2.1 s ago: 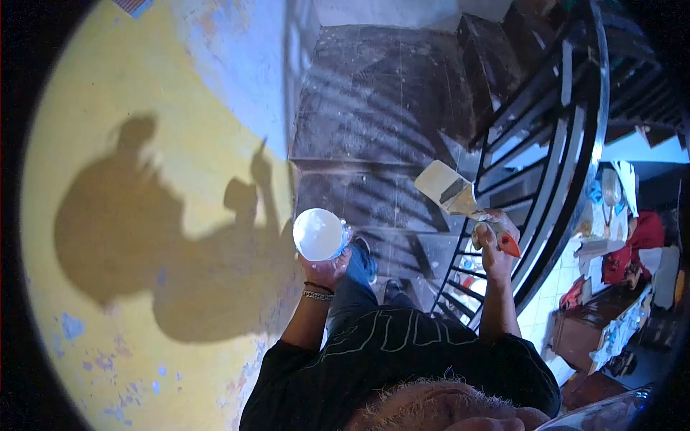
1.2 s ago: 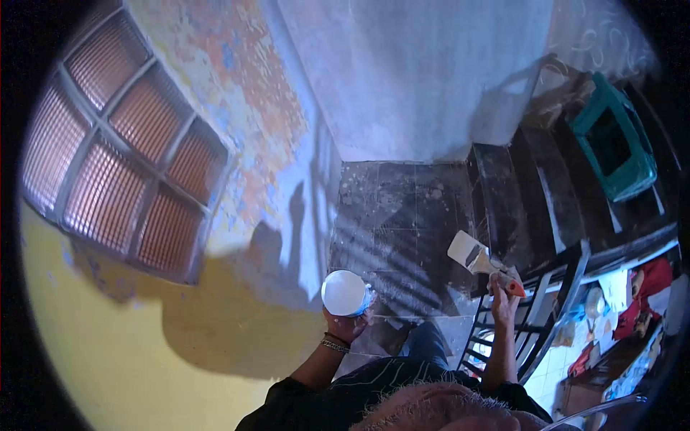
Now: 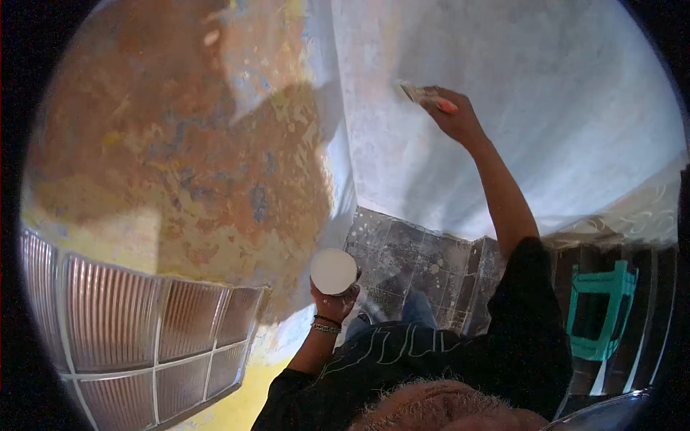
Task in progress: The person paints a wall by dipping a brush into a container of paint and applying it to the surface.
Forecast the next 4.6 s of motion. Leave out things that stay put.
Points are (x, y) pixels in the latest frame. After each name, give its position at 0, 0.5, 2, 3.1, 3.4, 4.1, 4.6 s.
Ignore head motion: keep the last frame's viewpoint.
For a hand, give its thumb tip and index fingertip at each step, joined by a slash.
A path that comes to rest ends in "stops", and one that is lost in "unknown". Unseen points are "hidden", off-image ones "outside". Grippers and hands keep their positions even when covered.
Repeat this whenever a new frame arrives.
small white paint tub with blue label: (334, 272) (352, 241) (365, 255) (391, 303) (386, 301) (394, 294) (391, 297)
paintbrush with orange-tipped handle: (427, 98) (406, 22) (407, 103) (396, 18) (380, 146) (367, 136) (432, 244)
left hand: (313, 272)/(337, 258) (336, 249)/(348, 230) (356, 264)/(359, 238) (381, 318)/(382, 291) (382, 324)/(381, 296) (390, 326)/(380, 300) (381, 318)/(372, 288)
right hand: (424, 101)/(423, 92) (403, 17)/(397, 14) (410, 112)/(410, 110) (395, 14)/(398, 15) (383, 152)/(381, 150) (377, 113)/(361, 107) (429, 237)/(421, 238)

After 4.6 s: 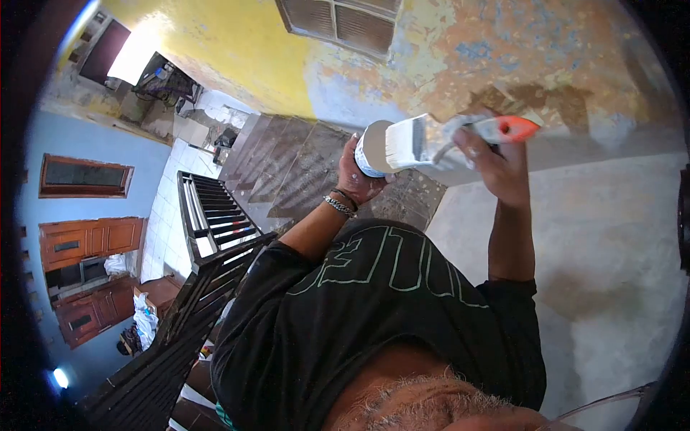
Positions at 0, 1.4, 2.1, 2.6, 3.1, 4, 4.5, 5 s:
small white paint tub with blue label: (374, 149) (412, 137) (420, 138) (423, 134) (424, 137) (414, 137) (385, 135) (389, 130)
paintbrush with orange-tipped handle: (453, 137) (488, 122) (519, 120) (500, 157) (519, 169) (625, 134) (619, 136) (611, 157)
left hand: (355, 133)/(387, 131) (389, 115)/(420, 125) (396, 115)/(426, 126) (398, 113)/(429, 124) (401, 114)/(429, 125) (395, 118)/(419, 125) (369, 119)/(399, 120) (369, 117)/(406, 117)
right hand: (462, 128)/(459, 126) (488, 117)/(488, 119) (528, 113)/(524, 118) (515, 181)/(516, 156) (532, 194)/(528, 179) (633, 131)/(630, 138) (623, 138)/(622, 147) unknown

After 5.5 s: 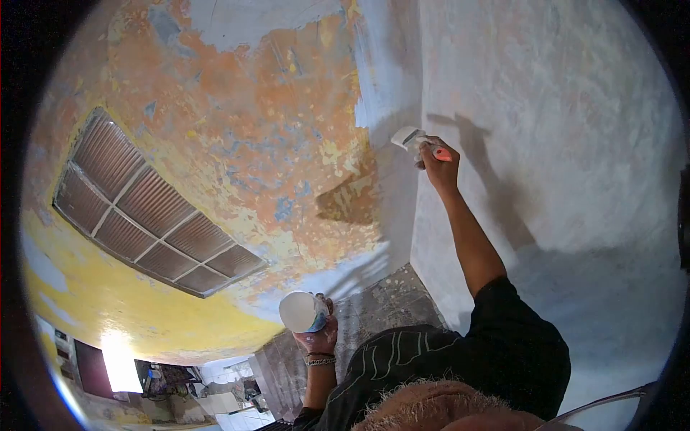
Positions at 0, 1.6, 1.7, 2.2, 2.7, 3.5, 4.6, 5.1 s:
paintbrush with orange-tipped handle: (420, 143) outside (418, 2) (427, 80) (410, 82) (379, 87) (404, 133) (410, 163)
left hand: (287, 314)/(307, 294) (280, 318)/(297, 296) (283, 315)/(301, 295) (291, 320)/(306, 302) (283, 330)/(299, 305) (282, 327)/(300, 305) (290, 325)/(305, 304) (290, 324)/(304, 303)
right hand: (422, 143)/(419, 141) outside (421, 1)/(423, 3) (423, 67)/(428, 81) outside (377, 78)/(385, 91) (406, 128)/(405, 131) (411, 160)/(410, 159)

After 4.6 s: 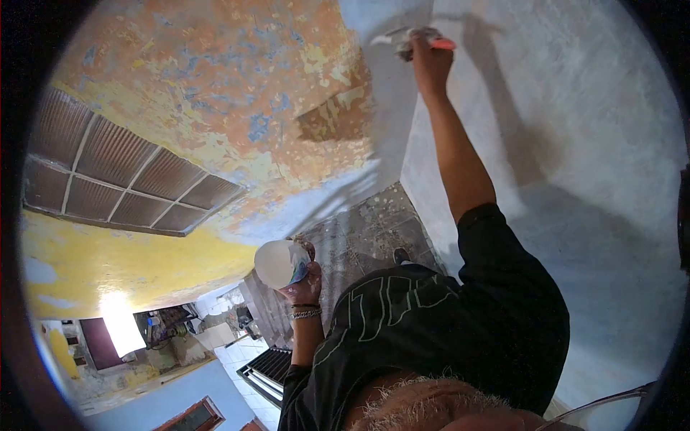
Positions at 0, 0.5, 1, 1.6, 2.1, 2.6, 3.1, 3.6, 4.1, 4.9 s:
paintbrush with orange-tipped handle: (410, 41) (412, 76) (407, 125) (508, 3) (436, 44) (413, 57) (393, 129) (447, 10) (393, 149) (389, 121)
left hand: (270, 267)/(286, 240) (270, 265)/(285, 238) (274, 259)/(290, 234) (274, 267)/(294, 239) (280, 258)/(298, 232) (272, 271)/(294, 241) (275, 273)/(293, 244) (275, 271)/(291, 243) (277, 274)/(289, 248) (280, 268)/(294, 244)
right hand: (414, 35)/(411, 38) (415, 73)/(413, 72) (410, 128)/(408, 125) outside (439, 47)/(437, 42) (415, 64)/(413, 56) (390, 124)/(391, 125) outside (390, 144)/(389, 142) (394, 124)/(392, 123)

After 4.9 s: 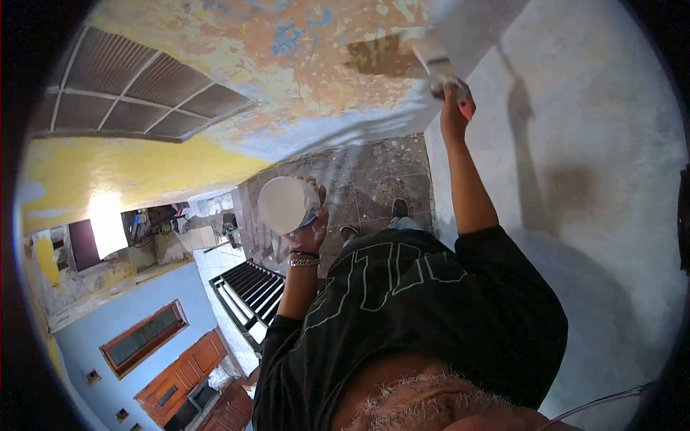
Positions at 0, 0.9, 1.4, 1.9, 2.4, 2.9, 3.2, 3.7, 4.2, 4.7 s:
small white paint tub with blue label: (288, 205) (310, 202) (310, 201) (325, 184) (336, 173) (316, 165) (330, 160) (341, 151) (353, 145) (335, 169)
paintbrush with orange-tipped handle: (443, 78) (327, 183) (313, 193) (348, 162) (377, 147) (343, 174) (346, 182) (373, 167) (384, 148) (402, 140)
left hand: (272, 206)/(294, 181) (279, 204)/(302, 182) (281, 200)/(309, 177) (294, 182)/(323, 164) (302, 171)/(332, 155) (293, 160)/(322, 148) (302, 154)/(328, 144) (316, 144)/(341, 135) (328, 138)/(351, 133) (318, 161)/(339, 153)
right hand: (448, 83)/(446, 81) (327, 177)/(330, 166) (306, 204)/(307, 187) (343, 168)/(344, 158) (397, 149)/(385, 137) (379, 236)/(354, 187) (364, 211)/(359, 196) (381, 180)/(379, 173) (394, 164)/(394, 149) (399, 147)/(406, 144)

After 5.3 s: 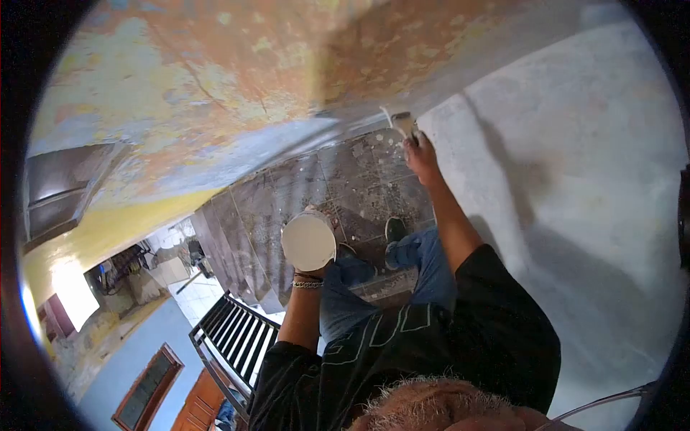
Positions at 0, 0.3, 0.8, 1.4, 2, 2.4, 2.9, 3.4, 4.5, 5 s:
small white paint tub with blue label: (308, 241) (319, 219) (311, 210) (304, 221) (297, 224) (303, 223) (303, 225) (302, 225) (300, 233) (297, 231)
paintbrush with orange-tipped handle: (408, 129) (447, 114) (416, 129) (461, 111) (410, 125) (486, 136) (423, 132) (420, 124) (396, 138) (381, 137)
left hand: (287, 231)/(307, 212) (298, 213)/(319, 196) (294, 210)/(309, 193) (291, 223)/(306, 204) (281, 227)/(298, 208) (287, 225)/(303, 208) (286, 226)/(304, 209) (286, 226)/(303, 210) (283, 233)/(301, 214) (283, 232)/(299, 214)
right hand: (404, 145)/(405, 142) (454, 140)/(449, 129) (420, 142)/(415, 143) (467, 120)/(461, 120) (412, 132)/(409, 136) (500, 131)/(484, 136) (426, 136)/(422, 139) (422, 126)/(421, 132) (398, 143)/(395, 148) (379, 140)/(377, 145)

